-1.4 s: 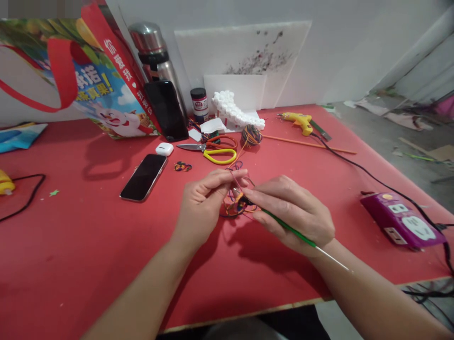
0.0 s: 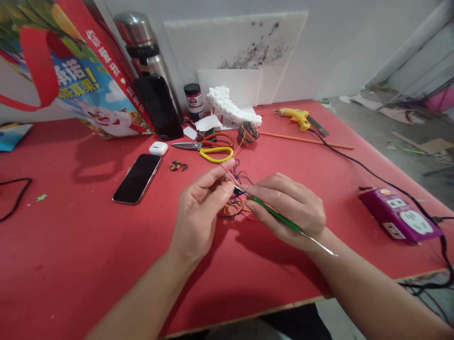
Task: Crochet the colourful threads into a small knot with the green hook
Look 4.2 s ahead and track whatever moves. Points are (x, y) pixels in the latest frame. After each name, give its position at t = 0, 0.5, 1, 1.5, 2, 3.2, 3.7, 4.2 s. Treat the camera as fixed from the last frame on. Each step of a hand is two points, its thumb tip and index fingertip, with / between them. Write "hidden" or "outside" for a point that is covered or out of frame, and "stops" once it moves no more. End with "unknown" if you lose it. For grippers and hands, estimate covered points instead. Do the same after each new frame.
green-handled crochet hook: (277, 215) (275, 216) (275, 214) (278, 209) (269, 211) (265, 215) (269, 218) (257, 224)
left hand: (236, 180)/(233, 161) (226, 170)/(240, 174) (242, 182)/(241, 177) (239, 180)/(230, 164) (245, 179)/(230, 168) (237, 185)/(232, 173) (240, 187)/(231, 167) (238, 180)/(231, 163)
right hand: (247, 201)/(241, 195) (245, 205)/(237, 200) (247, 202)/(239, 196) (248, 197)/(240, 191) (242, 201)/(234, 193) (243, 204)/(228, 199) (245, 210)/(232, 196) (238, 210)/(232, 197)

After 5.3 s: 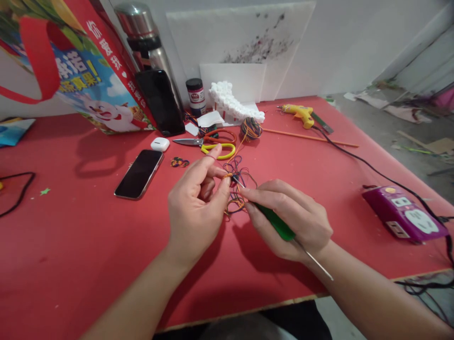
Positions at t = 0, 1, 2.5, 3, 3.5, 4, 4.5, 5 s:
green-handled crochet hook: (275, 221) (295, 215) (278, 227) (287, 225) (303, 210) (305, 215) (297, 221) (310, 193)
left hand: (231, 182)/(229, 153) (229, 178)/(235, 169) (226, 182)/(234, 162) (231, 175)/(232, 178) (234, 181)/(234, 180) (234, 183)/(233, 158) (234, 181)/(227, 156) (240, 181)/(229, 152)
right hand: (251, 205)/(237, 197) (260, 199)/(248, 202) (244, 201)/(239, 205) (248, 198)/(245, 206) (258, 193)/(258, 212) (256, 192)/(256, 211) (252, 199)/(242, 212) (264, 178)/(257, 185)

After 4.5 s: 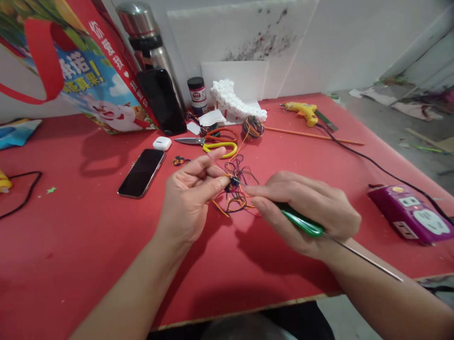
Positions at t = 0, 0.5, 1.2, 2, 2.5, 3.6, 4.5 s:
green-handled crochet hook: (299, 220) (312, 192) (297, 215) (282, 225) (307, 193) (299, 213) (278, 176)
left hand: (235, 179)/(228, 155) (241, 179)/(230, 151) (235, 171)/(228, 151) (232, 174)/(224, 156) (234, 173)/(229, 157) (234, 177)/(228, 157) (248, 182)/(234, 153)
right hand: (253, 198)/(243, 210) (265, 176)/(258, 184) (254, 194)/(243, 204) (242, 201)/(238, 204) (258, 178)/(255, 192) (250, 195)/(242, 206) (270, 151)/(251, 177)

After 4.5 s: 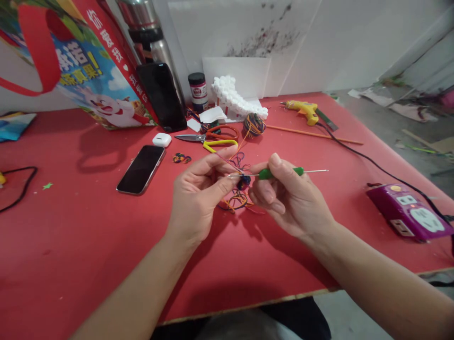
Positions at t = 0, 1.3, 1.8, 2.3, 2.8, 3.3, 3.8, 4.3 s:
green-handled crochet hook: (281, 173) (298, 175) (299, 179) (300, 179) (298, 181) (288, 164) (304, 172) (301, 180)
small crochet knot with loose colourful threads: (243, 182) (236, 176) (237, 177) (236, 176) (237, 178) (245, 181) (243, 179) (239, 174)
left hand: (250, 179)/(236, 149) (239, 168)/(227, 144) (237, 168)/(230, 148) (235, 167)/(228, 146) (236, 169)/(232, 157) (252, 177)/(239, 150) (249, 175)/(235, 152) (245, 172)/(231, 143)
right hand: (274, 147)/(254, 174) (283, 155)/(263, 166) (283, 162)/(263, 169) (282, 163)/(264, 168) (276, 166)/(261, 170) (278, 146)/(263, 165) (288, 160)/(268, 168) (283, 168)/(263, 167)

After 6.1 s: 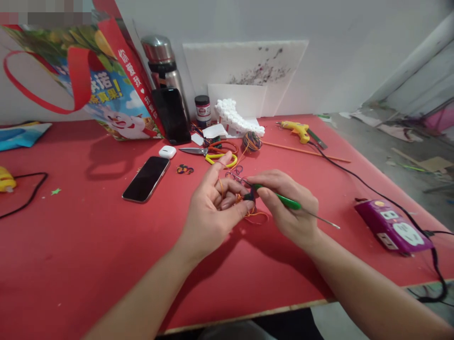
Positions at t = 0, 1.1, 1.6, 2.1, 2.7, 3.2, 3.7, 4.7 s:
green-handled crochet hook: (278, 196) (275, 191) (275, 192) (275, 194) (272, 192) (271, 193) (277, 181) (287, 184)
small crochet knot with loose colourful threads: (250, 195) (245, 189) (243, 192) (244, 189) (243, 187) (242, 189) (245, 194) (248, 198)
left hand: (261, 201)/(234, 154) (247, 187)/(233, 159) (247, 183)/(230, 162) (248, 189)/(224, 159) (244, 186)/(221, 161) (245, 190)/(224, 157) (249, 196)/(232, 161) (252, 195)/(233, 157)
right hand: (256, 193)/(246, 186) (244, 195)/(249, 181) (244, 193)/(251, 186) (246, 193)/(249, 184) (253, 189)/(253, 176) (254, 188)/(246, 182) (272, 175)/(265, 180) (278, 182)/(273, 185)

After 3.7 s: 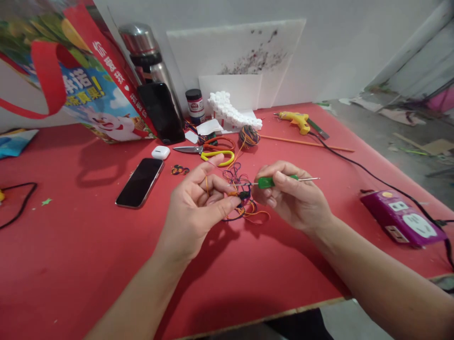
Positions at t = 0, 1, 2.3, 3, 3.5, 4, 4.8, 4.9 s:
green-handled crochet hook: (277, 181) (289, 184) (284, 204) (262, 216) (258, 227) (278, 219) (290, 187) (297, 192)
small crochet knot with loose colourful threads: (243, 196) (247, 200) (233, 188) (229, 187) (228, 186) (225, 188) (231, 195) (232, 191)
left hand: (248, 198)/(227, 159) (251, 197)/(228, 156) (229, 186)/(220, 153) (233, 188)/(212, 161) (223, 183)/(213, 142) (229, 184)/(212, 140) (234, 191)/(217, 140) (235, 186)/(221, 146)
right hand: (272, 174)/(264, 179) (280, 182)/(274, 185) (262, 197)/(252, 201) (242, 211)/(234, 202) (239, 214)/(230, 203) (252, 207)/(239, 206) (268, 186)/(266, 190) (264, 190)/(262, 189)

